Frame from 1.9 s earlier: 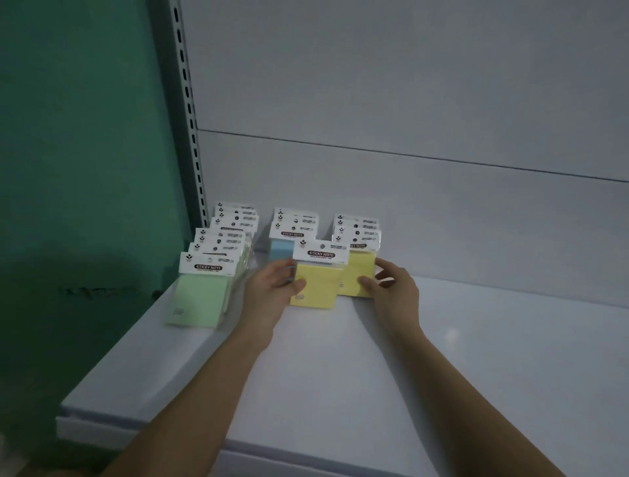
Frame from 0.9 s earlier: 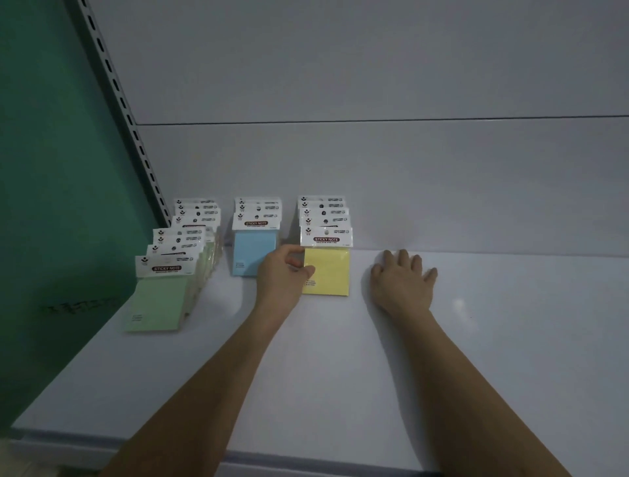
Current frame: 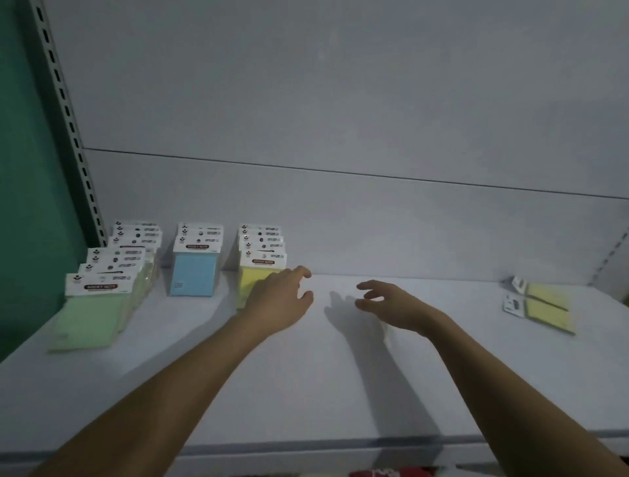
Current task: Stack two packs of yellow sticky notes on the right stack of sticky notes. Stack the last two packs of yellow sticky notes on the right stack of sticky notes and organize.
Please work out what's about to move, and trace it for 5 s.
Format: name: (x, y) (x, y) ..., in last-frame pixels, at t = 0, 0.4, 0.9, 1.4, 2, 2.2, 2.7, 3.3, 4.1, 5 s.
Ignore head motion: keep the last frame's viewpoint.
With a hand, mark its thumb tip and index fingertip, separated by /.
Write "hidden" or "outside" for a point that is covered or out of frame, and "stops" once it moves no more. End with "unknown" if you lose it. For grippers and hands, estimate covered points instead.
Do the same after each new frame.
yellow sticky note pack: (543, 313) (543, 313) (543, 313) (551, 313) (563, 308) (573, 327) (488, 378) (257, 347) (229, 307) (264, 297)
yellow sticky note pack: (543, 293) (543, 293) (543, 293) (546, 293) (555, 289) (542, 308) (474, 335) (329, 307) (272, 288) hidden
left hand: (311, 289)/(309, 274) (513, 336)/(482, 328) (586, 344)/(558, 332) (571, 320)/(536, 304) (584, 324)/(558, 303) (594, 346)/(569, 314) (500, 411)/(478, 379) (247, 372)/(235, 348) (209, 324)/(209, 303) (234, 291)/(225, 280)
right hand: (355, 299)/(356, 287) (563, 338)/(549, 341) (615, 341)/(603, 342) (572, 297)/(573, 301) (588, 306)/(580, 295) (583, 321)/(578, 316) (519, 352)/(508, 345) (356, 324)/(352, 319) (278, 299)/(284, 293) (321, 282)/(311, 281)

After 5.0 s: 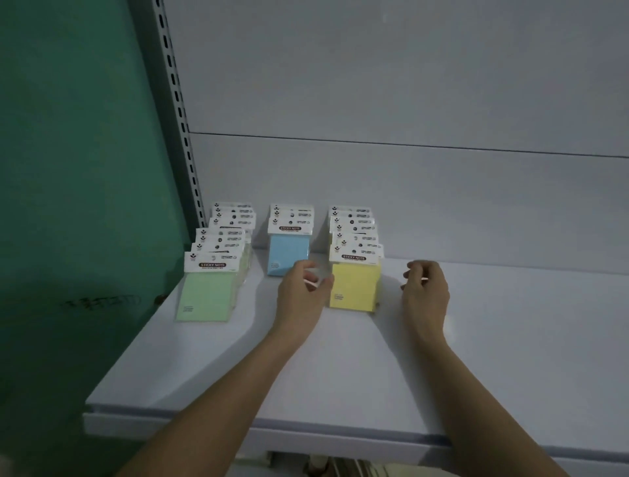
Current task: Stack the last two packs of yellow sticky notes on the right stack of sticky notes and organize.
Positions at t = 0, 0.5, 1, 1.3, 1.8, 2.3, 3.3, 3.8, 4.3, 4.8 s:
yellow sticky note pack: (355, 280) (355, 280) (355, 280) (355, 280) (355, 280) (355, 280) (355, 280) (355, 280) (355, 280) (351, 259)
stack of green sticky note packs: (216, 266) (217, 266) (226, 242) (223, 241) stops
left hand: (330, 275)/(318, 264) (191, 307)/(174, 248) (215, 256)/(216, 226) (219, 253)/(220, 231) (210, 265)/(215, 229) (190, 220)/(176, 186) (279, 257)/(273, 236) (280, 259)/(272, 238) (296, 241)/(287, 204) (347, 283)/(321, 241)
right hand: (419, 268)/(407, 267) (202, 310)/(215, 269) (211, 269)/(218, 231) (215, 263)/(199, 231) (217, 268)/(228, 234) (271, 231)/(283, 210) (294, 253)/(305, 233) (297, 252)/(301, 235) (313, 199)/(311, 184) (353, 281)/(366, 239)

